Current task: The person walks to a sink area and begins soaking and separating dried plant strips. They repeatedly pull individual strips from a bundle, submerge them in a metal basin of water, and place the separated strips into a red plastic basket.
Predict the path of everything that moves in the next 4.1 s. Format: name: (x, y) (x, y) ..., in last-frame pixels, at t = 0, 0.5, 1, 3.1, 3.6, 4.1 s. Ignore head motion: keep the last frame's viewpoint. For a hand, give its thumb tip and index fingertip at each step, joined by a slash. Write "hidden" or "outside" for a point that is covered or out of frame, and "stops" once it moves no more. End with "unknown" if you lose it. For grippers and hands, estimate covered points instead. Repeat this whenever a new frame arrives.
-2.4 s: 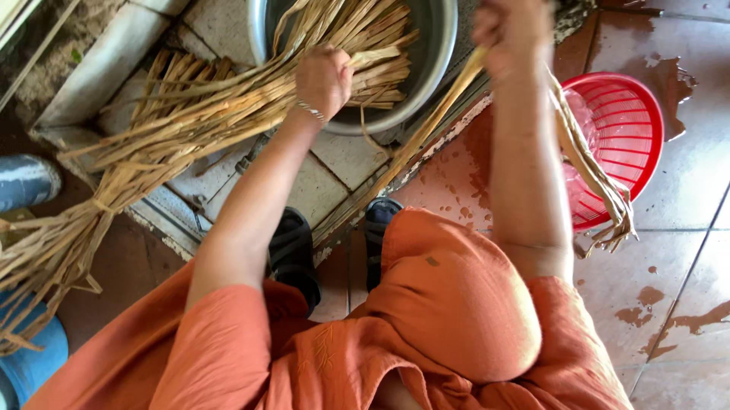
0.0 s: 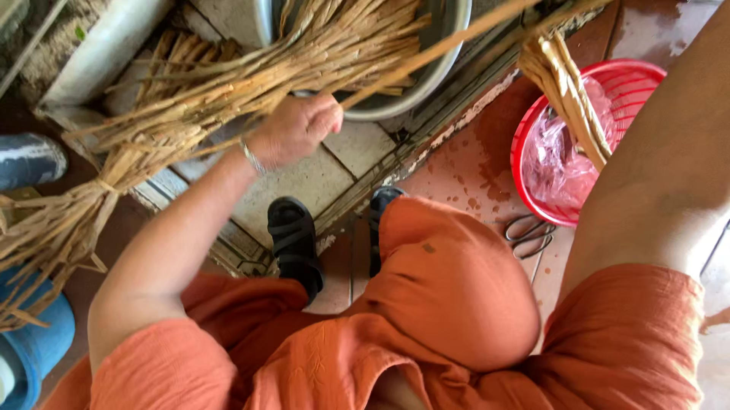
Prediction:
small bunch of dried plant strips: hidden hidden (496, 53) hidden hidden (471, 51)
left hand: (334, 121)/(328, 132) (347, 100)/(358, 83) (292, 16)/outside (388, 92)/(380, 123) (307, 133)/(311, 134) (330, 64)/(336, 39)

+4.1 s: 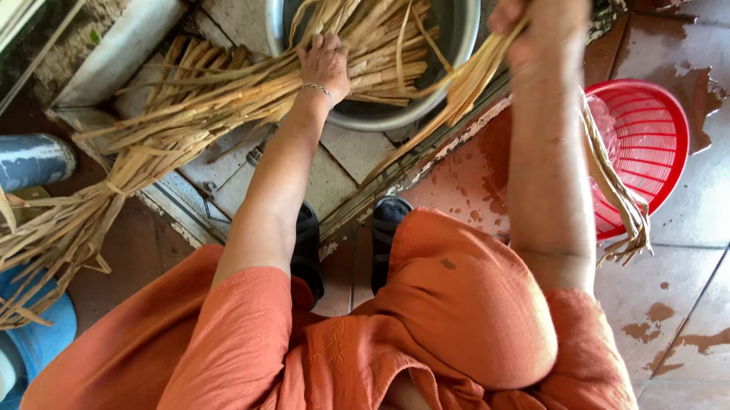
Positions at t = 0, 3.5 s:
left hand: (339, 75)/(345, 52) (360, 53)/(360, 33)

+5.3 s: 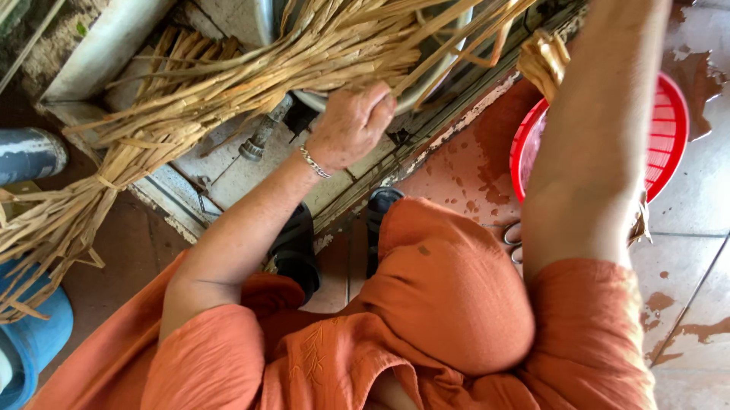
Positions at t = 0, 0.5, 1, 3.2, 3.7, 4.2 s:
left hand: (391, 98)/(387, 113) (337, 96)/(340, 97) (350, 67)/(354, 49) (408, 106)/(399, 120) (327, 135)/(329, 143) (367, 74)/(358, 69)

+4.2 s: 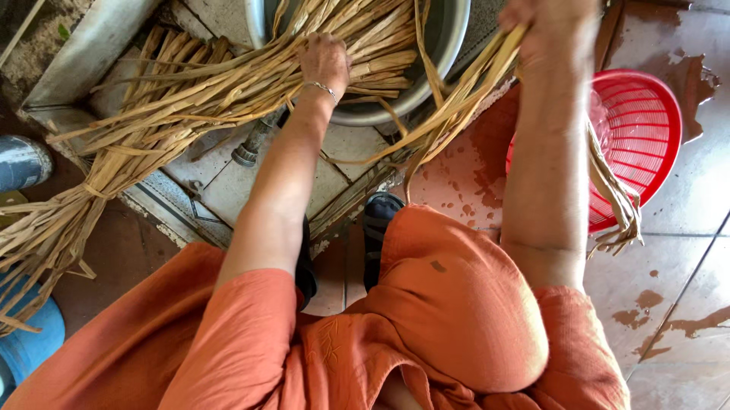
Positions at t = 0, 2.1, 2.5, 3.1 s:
small bunch of dried plant strips: hidden hidden (468, 95) (428, 63)
left hand: (350, 59)/(341, 53) (317, 113)/(321, 120) (343, 71)/(347, 66) (372, 73)/(373, 56)

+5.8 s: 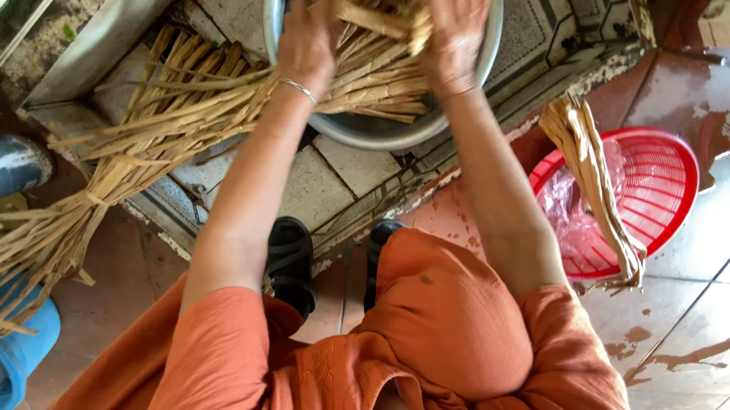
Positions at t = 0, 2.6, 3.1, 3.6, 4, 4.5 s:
small bunch of dried plant strips: (382, 23) (704, 241) (586, 239) (611, 274) (647, 258) (647, 258)

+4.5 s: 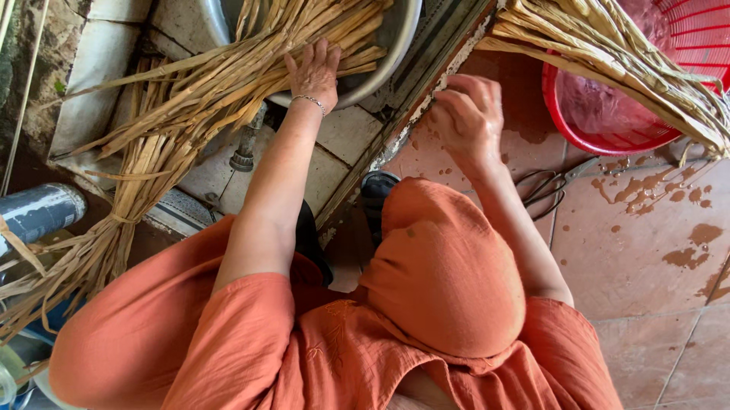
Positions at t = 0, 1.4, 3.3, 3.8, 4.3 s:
single dried plant strip: hidden (357, 26) (436, 8) (429, 51) (377, 61)
left hand: (327, 74)/(334, 36) (323, 14)/(327, 7) (422, 28)/(429, 54) (380, 100)/(380, 128) (286, 170)/(282, 185)
right hand: (441, 109)/(441, 98) (396, 40)/(396, 32) unknown

